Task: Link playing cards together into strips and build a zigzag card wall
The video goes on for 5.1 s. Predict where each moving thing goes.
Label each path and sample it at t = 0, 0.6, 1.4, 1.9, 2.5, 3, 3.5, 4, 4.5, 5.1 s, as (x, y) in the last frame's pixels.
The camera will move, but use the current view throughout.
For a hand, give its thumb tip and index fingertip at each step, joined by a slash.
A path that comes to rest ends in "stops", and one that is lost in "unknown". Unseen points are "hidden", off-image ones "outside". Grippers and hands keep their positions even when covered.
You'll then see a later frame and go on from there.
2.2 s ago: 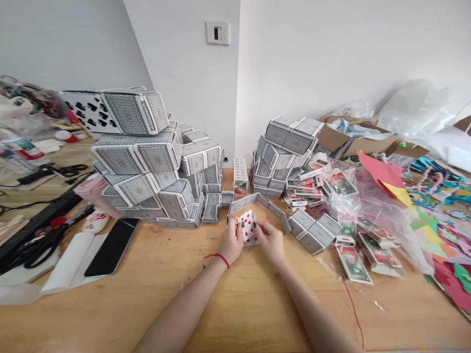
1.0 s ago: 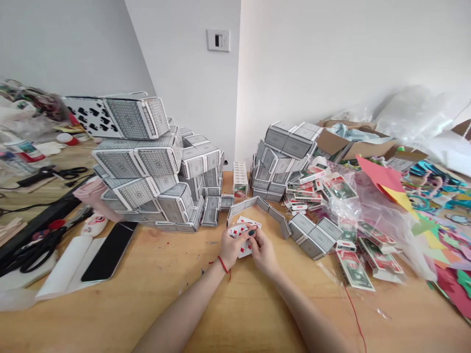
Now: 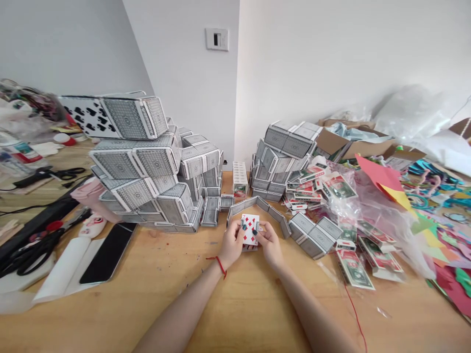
folded red diamond playing cards: (250, 229) (249, 231) (248, 232) (248, 232) (248, 236) (250, 238) (246, 248) (245, 241) (242, 238) (252, 226)
left hand: (245, 229)/(247, 228) (243, 230)/(242, 221) (241, 230)/(240, 226) (243, 229)/(242, 224) (242, 231)/(242, 226) (243, 231)/(243, 228) (241, 237)/(244, 238) (242, 233)/(247, 227) (248, 234)/(248, 232) (250, 234)/(247, 228)
right hand: (255, 232)/(257, 226) (254, 229)/(254, 224) (252, 231)/(253, 228) (255, 229)/(257, 231) (255, 230)/(255, 230) (256, 231)/(255, 229) (252, 234)/(250, 240) (253, 233)/(247, 237) (247, 238)/(242, 239) (258, 228)/(257, 230)

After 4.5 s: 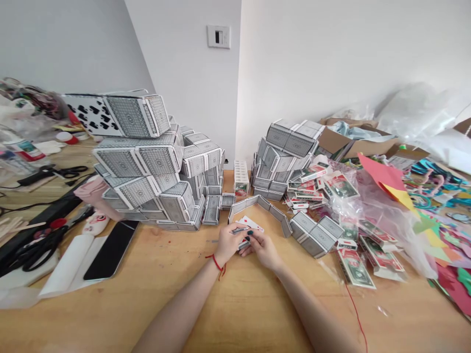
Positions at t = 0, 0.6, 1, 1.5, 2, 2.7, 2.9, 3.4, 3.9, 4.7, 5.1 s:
folded red diamond playing cards: (244, 236) (253, 224) (247, 228) (246, 231) (245, 233) (245, 239) (246, 245) (246, 239) (247, 240) stops
left hand: (249, 232)/(249, 231) (252, 232)/(249, 226) (242, 224)/(240, 230) (237, 225)/(242, 226) (237, 228)/(243, 226) (237, 231)/(242, 233) (239, 235)/(244, 239) (250, 233)/(253, 231) (248, 230)/(251, 234) (246, 228)/(244, 242) (247, 230)/(244, 249)
right hand: (248, 236)/(243, 237) (260, 227)/(258, 228) (250, 235)/(249, 235) (253, 230)/(251, 227) (253, 231)/(251, 230) (255, 231)/(251, 231) (249, 233)/(245, 241) (250, 234)/(243, 235) (250, 236)/(243, 236) (256, 229)/(252, 242) (258, 231)/(257, 247)

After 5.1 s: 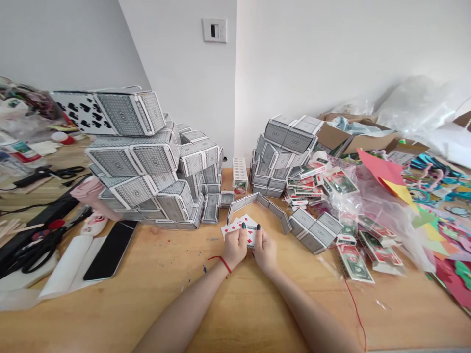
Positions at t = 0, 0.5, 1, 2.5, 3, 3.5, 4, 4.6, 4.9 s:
folded red diamond playing cards: (249, 235) (250, 225) (248, 225) (252, 227) (251, 231) (253, 232) (263, 224) (255, 227) (255, 229)
left hand: (246, 228)/(244, 246) (242, 223)/(245, 233) (244, 225)/(245, 237) (245, 226)/(245, 223) (245, 225)/(248, 221) (245, 229)/(251, 222) (242, 225)/(241, 219) (255, 240)/(252, 238) (254, 241)/(252, 240)
right hand: (258, 229)/(256, 244) (254, 226)/(255, 227) (253, 226)/(251, 226) (260, 226)/(255, 222) (259, 227)/(251, 226) (256, 228)/(250, 230) (268, 218)/(260, 218) (262, 223)/(257, 220) (259, 224)/(256, 220)

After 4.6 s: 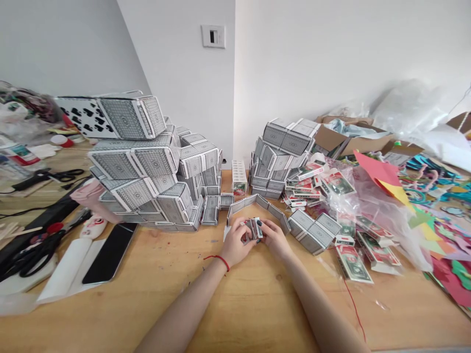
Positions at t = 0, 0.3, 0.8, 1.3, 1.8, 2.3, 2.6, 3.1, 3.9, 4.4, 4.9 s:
left hand: (254, 241)/(251, 240) (253, 243)/(252, 241) (250, 243)/(251, 242) (251, 243)/(250, 243) (248, 228)/(253, 233) (250, 233)/(245, 235) (254, 238)/(250, 229) (252, 240)/(253, 220) (247, 236)/(251, 220) stops
right hand: (261, 224)/(256, 221) (258, 226)/(255, 221) (255, 229)/(252, 223) (252, 231)/(249, 234) (252, 236)/(255, 218) (253, 236)/(257, 216) (259, 232)/(257, 216) (260, 234)/(255, 216) (256, 228)/(253, 235) (258, 228)/(253, 232) (254, 234)/(252, 220)

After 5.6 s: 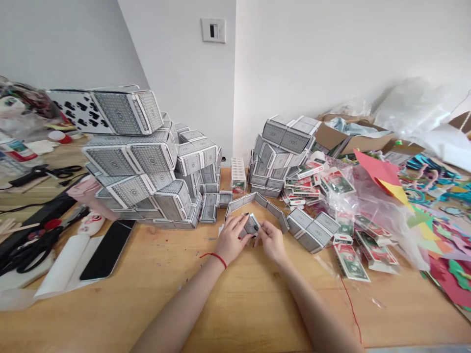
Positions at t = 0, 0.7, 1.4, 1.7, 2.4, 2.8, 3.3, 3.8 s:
folded red diamond playing cards: (252, 226) (259, 217) (258, 209) stops
left hand: (251, 236)/(250, 217) (240, 240)/(236, 223) (240, 251)/(236, 232) (241, 245)/(236, 229) (242, 240)/(241, 224) (243, 238)/(241, 223) (244, 235)/(242, 221) (235, 231)/(235, 221)
right hand: (257, 227)/(254, 231) (252, 234)/(254, 220) (252, 234)/(248, 221) (253, 233)/(253, 218) (258, 226)/(261, 228) (259, 223)/(254, 226) (250, 232)/(248, 240) (253, 229)/(251, 229)

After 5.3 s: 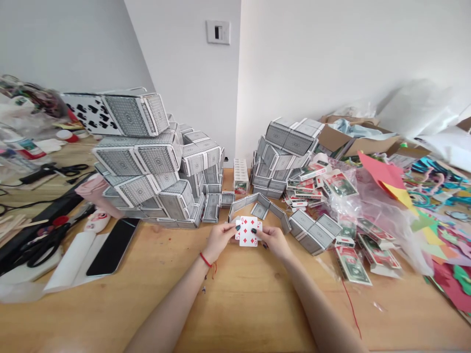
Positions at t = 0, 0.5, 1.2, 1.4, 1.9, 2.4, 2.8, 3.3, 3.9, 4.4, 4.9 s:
left hand: (240, 230)/(242, 230) (240, 232)/(244, 229) (242, 233)/(240, 233) (241, 232)/(236, 236) (237, 227)/(234, 242) (235, 223)/(234, 236) (236, 226)/(236, 238) (237, 227)/(239, 235) (239, 227)/(240, 237) (245, 233)/(245, 237) (251, 238)/(250, 241)
right hand: (255, 231)/(261, 242) (255, 231)/(257, 244) (251, 236)/(253, 245) (249, 237)/(252, 246) (248, 238)/(250, 247) (254, 232)/(255, 243) (251, 238)/(249, 239) (252, 233)/(253, 241) (254, 233)/(255, 242) (252, 235)/(253, 243) (254, 232)/(255, 244)

